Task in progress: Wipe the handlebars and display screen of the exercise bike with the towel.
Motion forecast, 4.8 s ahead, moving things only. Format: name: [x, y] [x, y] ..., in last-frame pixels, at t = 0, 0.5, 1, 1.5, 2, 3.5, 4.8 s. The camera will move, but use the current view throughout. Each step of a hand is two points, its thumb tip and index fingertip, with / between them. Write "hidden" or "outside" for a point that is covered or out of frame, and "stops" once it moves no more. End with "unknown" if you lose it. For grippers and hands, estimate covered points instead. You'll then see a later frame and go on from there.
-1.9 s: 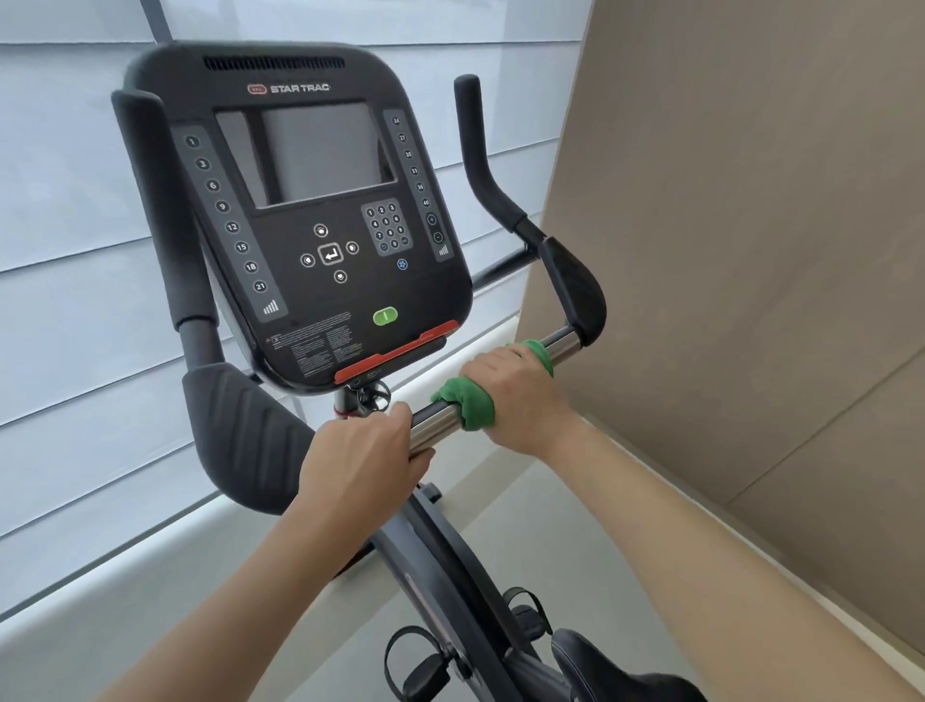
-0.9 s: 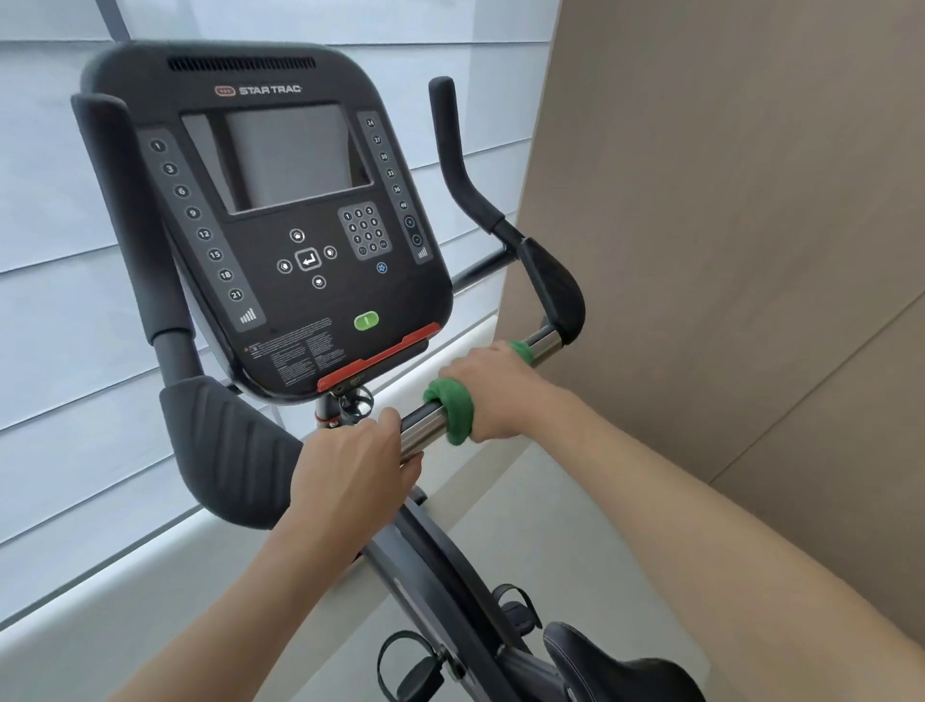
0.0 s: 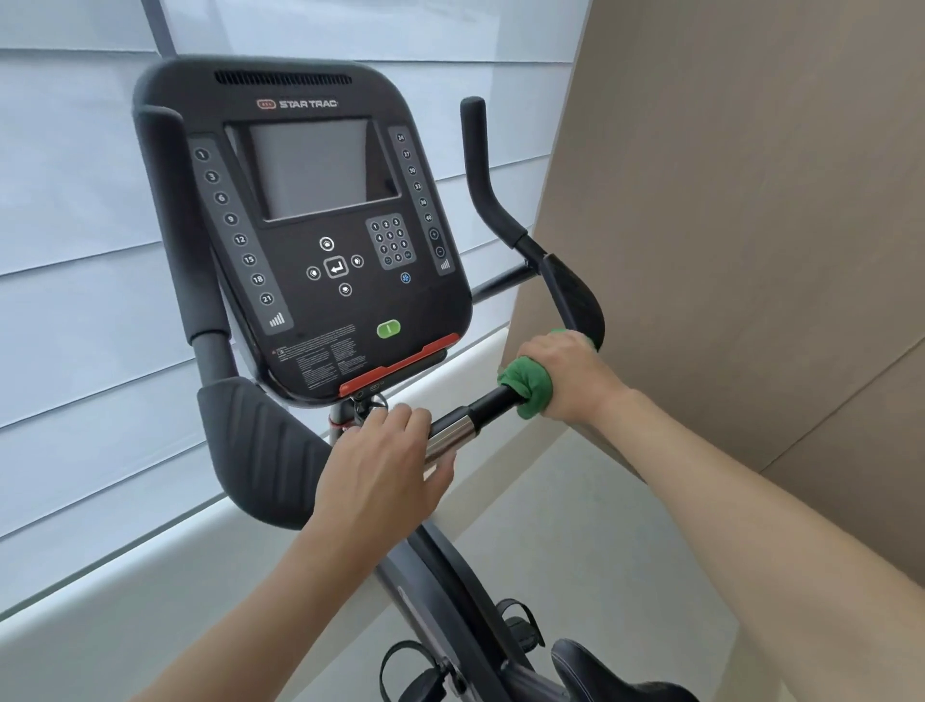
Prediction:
green towel: [529, 385] [447, 437] [396, 481] [490, 411] [486, 410] outside hidden
left hand: [449, 447]/[419, 441] [371, 432]/[381, 440] [356, 440]/[358, 449] [347, 447]/[342, 470] [352, 459]/[349, 478] outside outside
right hand: [529, 401]/[531, 375] [452, 448]/[452, 423] [388, 475]/[384, 458] [497, 391]/[493, 390] [493, 431]/[484, 394] outside unknown

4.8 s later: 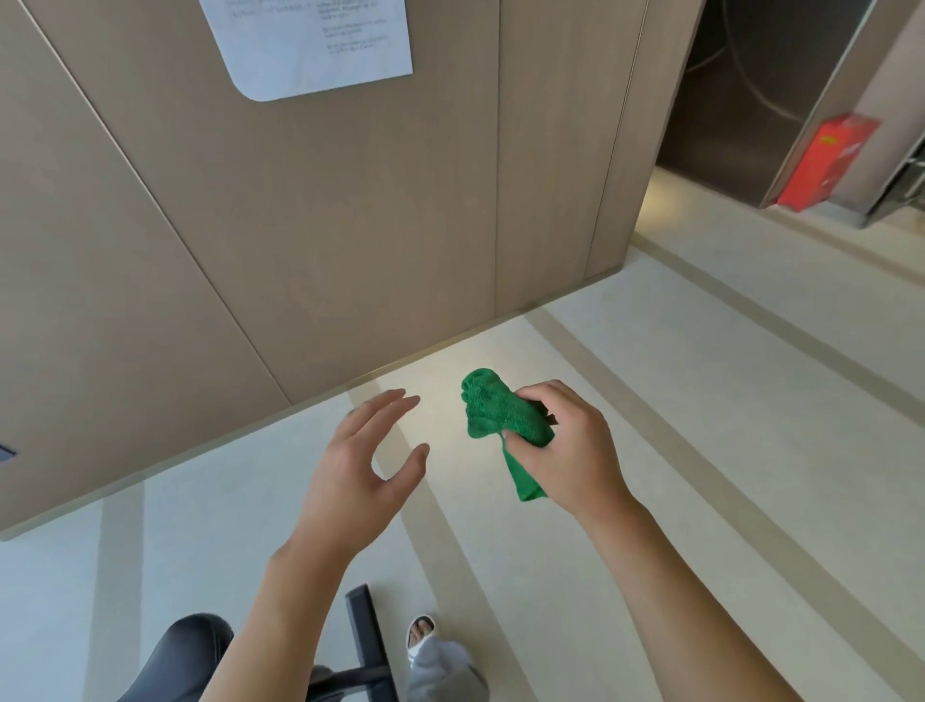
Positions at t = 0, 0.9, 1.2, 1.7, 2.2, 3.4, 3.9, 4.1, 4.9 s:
green towel: [503, 417] [352, 244] [339, 205] [276, 196] [135, 206] outside outside outside outside
left hand: [422, 446]/[419, 400] [288, 253]/[275, 227] [292, 216]/[278, 201] [237, 212]/[219, 201] [73, 226]/[55, 219] outside outside outside outside
right hand: [512, 434]/[515, 407] [362, 255]/[354, 234] [348, 215]/[340, 197] [285, 204]/[275, 188] [149, 215]/[132, 199] outside outside outside outside

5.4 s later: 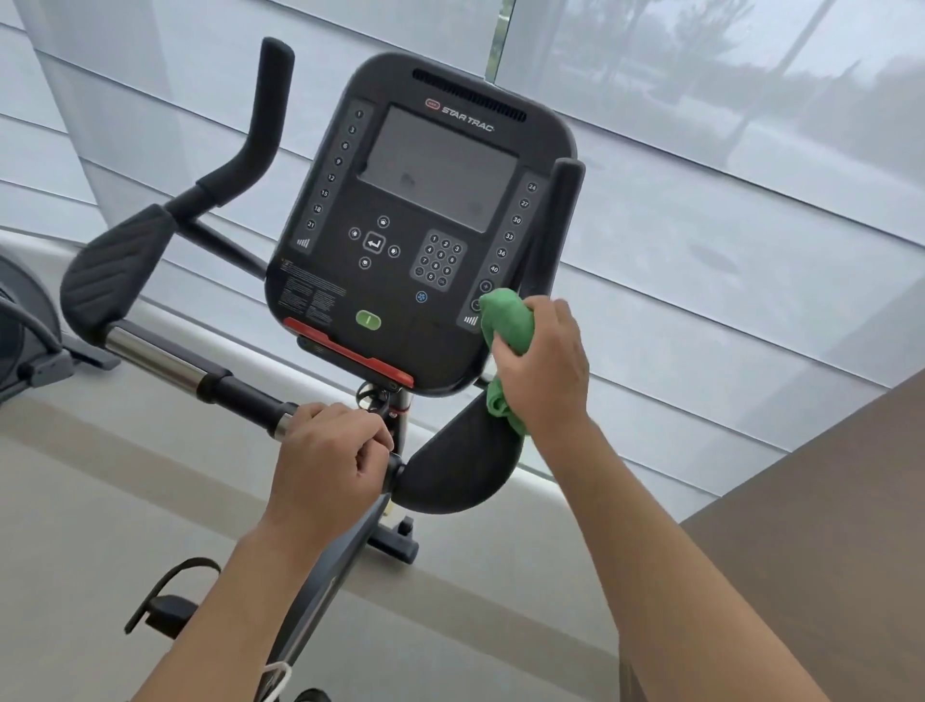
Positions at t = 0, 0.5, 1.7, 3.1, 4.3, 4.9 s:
green towel: [507, 330] [467, 421] [452, 544] [451, 442] [455, 474] [457, 456]
right hand: [497, 340]/[516, 319] [462, 439]/[468, 427] [447, 564]/[446, 533] [432, 444]/[433, 418] [468, 446]/[434, 434] [426, 395]/[463, 412]

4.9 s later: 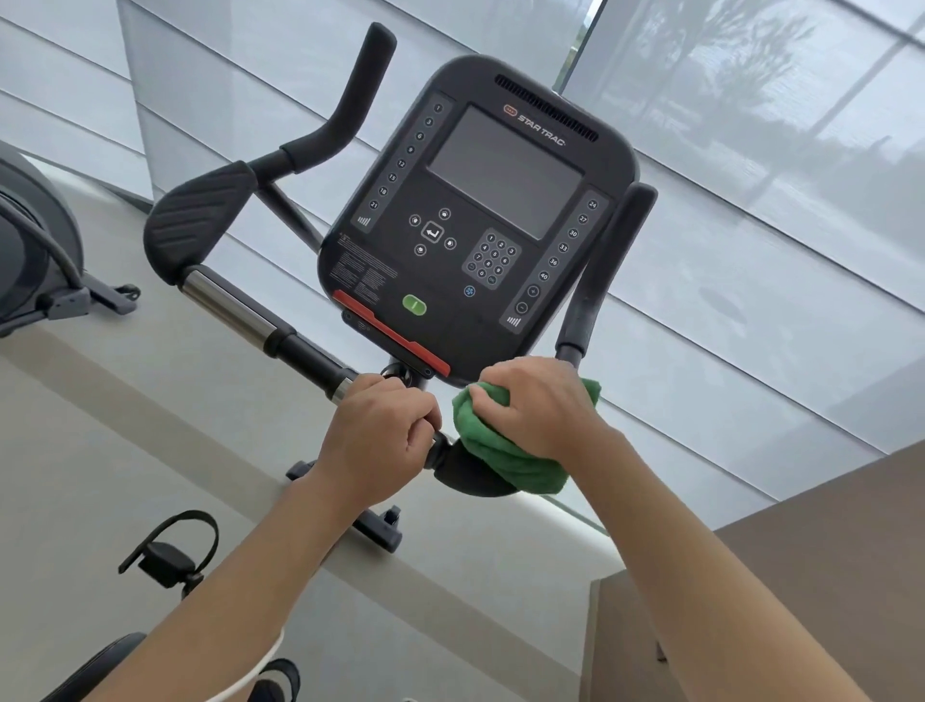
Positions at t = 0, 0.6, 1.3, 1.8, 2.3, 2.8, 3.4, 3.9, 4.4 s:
green towel: [502, 444] [529, 423] [527, 415] [508, 386] [549, 407] [591, 408] [673, 238] [627, 243] [615, 190]
left hand: [416, 413]/[428, 428] [412, 414]/[427, 428] [416, 412]/[426, 427] [420, 410]/[427, 427] [415, 416]/[427, 430] [487, 381]/[510, 382] [551, 356]/[556, 341] [555, 354]/[556, 347] [556, 355]/[555, 365]
right hand: [481, 383]/[511, 405] [435, 472]/[456, 430] [486, 409]/[485, 420] [492, 364]/[497, 373] [453, 443]/[458, 428] [578, 407]/[575, 387] [664, 236]/[663, 220] [604, 205]/[615, 201] [610, 184]/[614, 185]

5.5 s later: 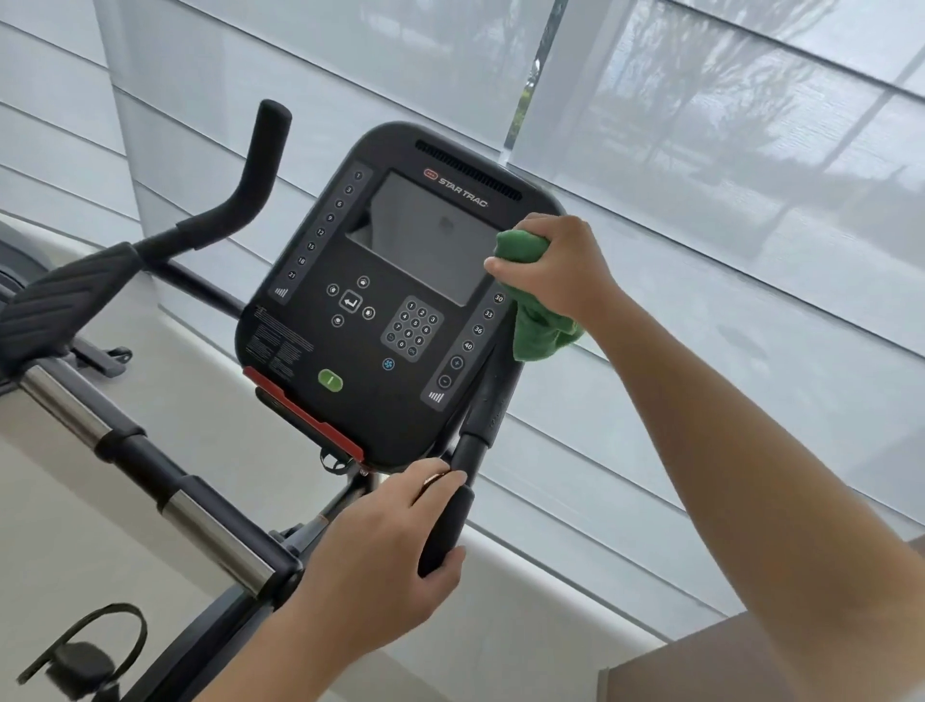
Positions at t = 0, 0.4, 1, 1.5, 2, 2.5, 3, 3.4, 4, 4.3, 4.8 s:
green towel: [533, 301] [508, 280] [519, 269] [521, 302] [482, 420] [491, 368] [475, 494] [432, 453] [443, 473] [444, 468] [450, 460]
left hand: [458, 554]/[455, 485] [447, 566]/[459, 506] [446, 566]/[460, 510] [447, 565]/[458, 510] [445, 559]/[457, 505] [444, 557]/[457, 507] [416, 529]/[428, 512] [408, 519]/[424, 516] [393, 515]/[407, 527] [396, 515]/[408, 528] [405, 513]/[420, 516]
right hand: [491, 261]/[511, 267] [496, 271]/[504, 266] [492, 295]/[500, 249] [500, 333]/[511, 310] [466, 431]/[465, 403] [472, 384]/[482, 349] [467, 489]/[465, 461] [409, 464]/[419, 459] [453, 478]/[437, 451] [466, 468]/[438, 453] [482, 457]/[435, 433]

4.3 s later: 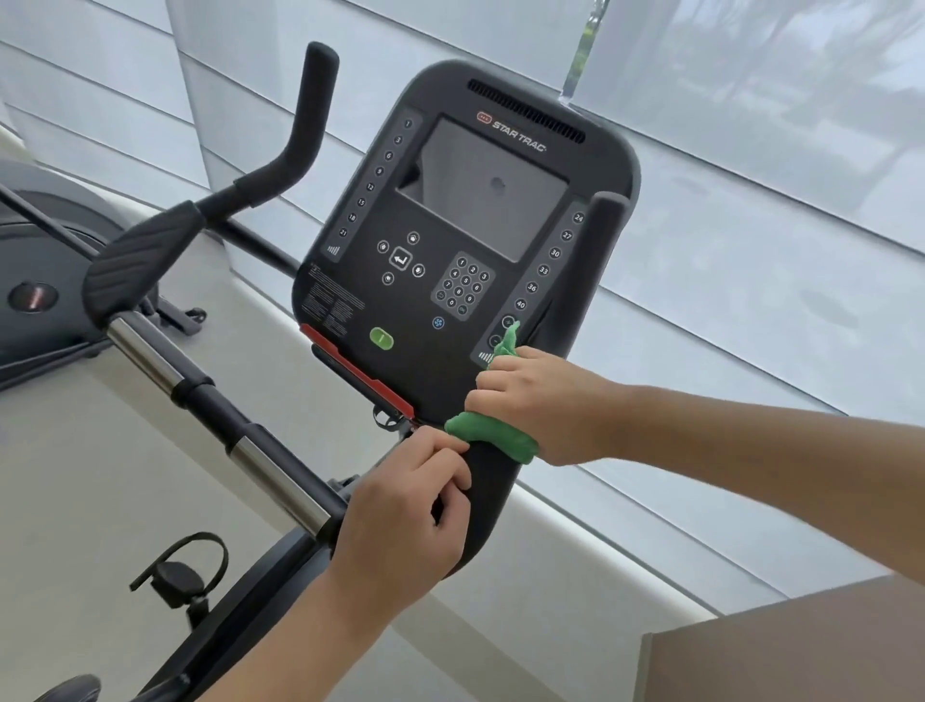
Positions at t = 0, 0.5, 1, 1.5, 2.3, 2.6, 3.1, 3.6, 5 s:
green towel: [493, 428] [500, 420] [661, 339] [603, 257] [594, 275] [561, 375] [591, 280] [591, 353] [579, 308]
left hand: [445, 471]/[456, 485] [454, 469]/[468, 473] [535, 416]/[556, 394] [536, 414]/[549, 398] [529, 411]/[538, 418] [533, 414]/[538, 422] [538, 413]/[541, 424] [537, 412]/[542, 424] [528, 410]/[533, 427]
right hand: [516, 429]/[488, 413] [533, 418]/[485, 392] [622, 371]/[680, 312] [590, 258]/[628, 207] [581, 274]/[606, 234] [568, 358]/[575, 329] [572, 286]/[612, 243] [585, 353]/[612, 312] [565, 302]/[587, 286]

